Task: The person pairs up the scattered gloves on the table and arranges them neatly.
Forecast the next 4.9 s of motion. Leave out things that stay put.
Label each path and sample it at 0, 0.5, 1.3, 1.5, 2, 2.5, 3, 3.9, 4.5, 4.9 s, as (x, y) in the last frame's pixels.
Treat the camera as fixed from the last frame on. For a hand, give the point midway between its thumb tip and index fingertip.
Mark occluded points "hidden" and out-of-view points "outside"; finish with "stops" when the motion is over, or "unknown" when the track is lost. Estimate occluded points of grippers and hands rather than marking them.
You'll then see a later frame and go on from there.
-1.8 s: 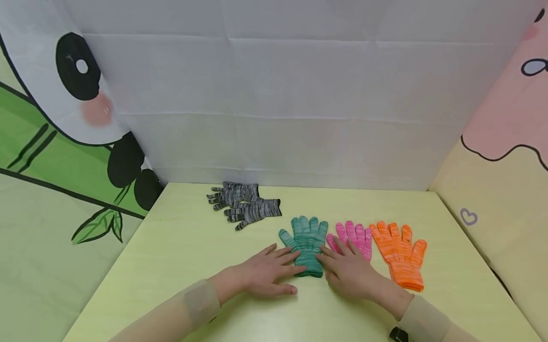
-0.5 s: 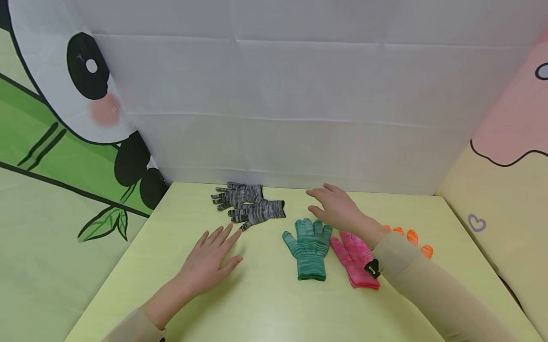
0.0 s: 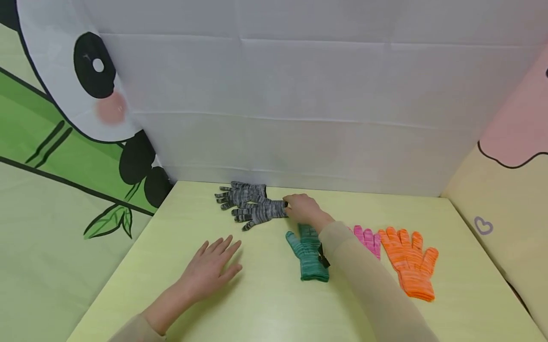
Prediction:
gray and black striped knit glove: (261, 212) (259, 214) (262, 214) (263, 208) (269, 194) (260, 234) (254, 249) (248, 252) stops
right hand: (276, 204) (271, 209) (273, 209) (270, 199) (261, 182) (237, 247) (250, 257) (246, 256) (251, 260) (232, 264)

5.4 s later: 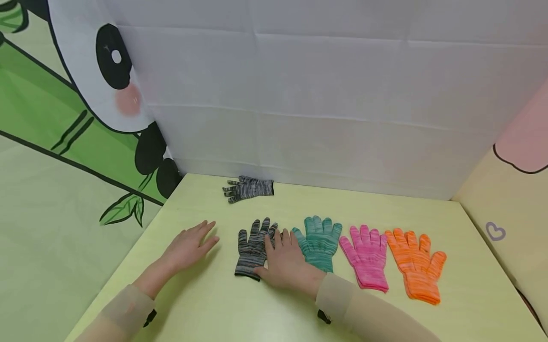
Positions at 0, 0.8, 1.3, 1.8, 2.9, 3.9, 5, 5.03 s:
gray and black striped knit glove: (250, 188) (250, 188) (247, 190) (227, 199) (220, 204) (215, 215) (201, 244) (201, 244)
left hand: (210, 229) (236, 208) (236, 204) (214, 210) (219, 221) (200, 216) (189, 225) (188, 225)

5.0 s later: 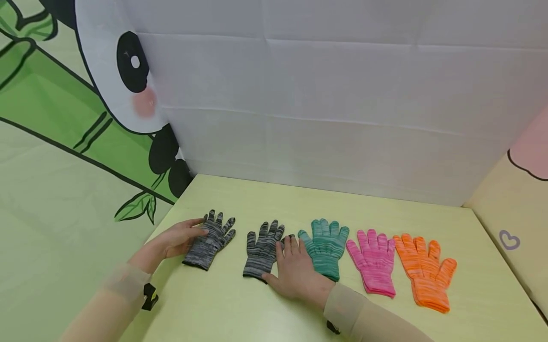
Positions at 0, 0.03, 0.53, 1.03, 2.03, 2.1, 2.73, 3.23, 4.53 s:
gray and black striped knit glove: (210, 242) (210, 242) (205, 246) (188, 223) (216, 245) stops
left hand: (198, 224) (197, 224) (191, 234) (184, 213) (217, 234) (218, 236) (217, 232) (192, 235) (200, 234)

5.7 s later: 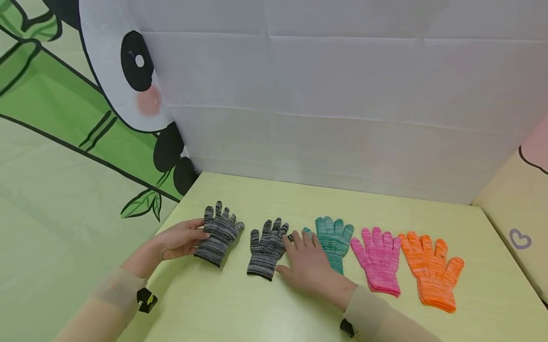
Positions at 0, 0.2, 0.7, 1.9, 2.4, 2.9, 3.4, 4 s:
gray and black striped knit glove: (219, 235) (223, 231) (250, 232) (270, 243) stops
left hand: (205, 227) (210, 224) (237, 225) (255, 239) (247, 243) (249, 243) (243, 230) (248, 229)
right hand: (273, 250) (279, 247) (299, 247) (290, 254) (285, 256) (277, 257) (269, 250) (269, 253)

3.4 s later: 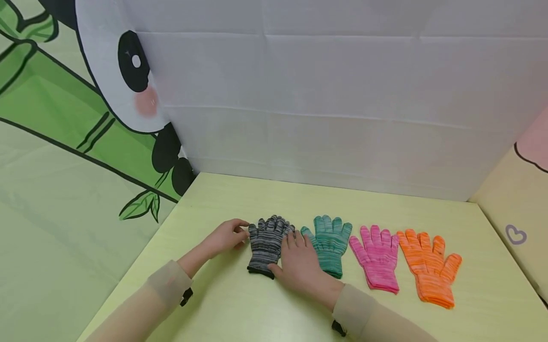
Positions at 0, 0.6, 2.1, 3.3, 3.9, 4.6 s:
gray and black striped knit glove: (267, 245) (268, 245) (268, 245) (267, 244) (267, 245) (277, 238)
left hand: (242, 229) (247, 229) (255, 219) (260, 217) (250, 214) (262, 259)

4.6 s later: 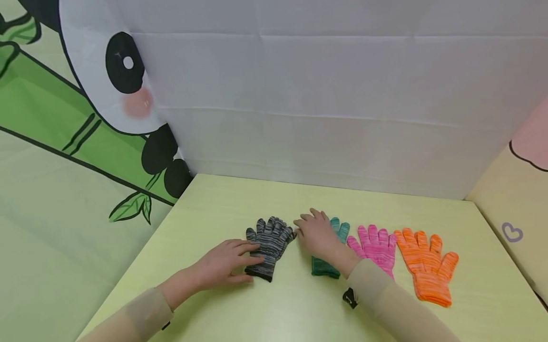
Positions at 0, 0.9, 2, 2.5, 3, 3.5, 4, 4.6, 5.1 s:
left hand: (251, 268) (248, 275) (247, 274) (246, 276) (244, 279) (246, 278) (248, 275) (253, 269) unknown
right hand: (286, 228) (287, 228) (279, 226) (283, 232) (282, 224) (275, 223) (279, 221) (277, 229) unknown

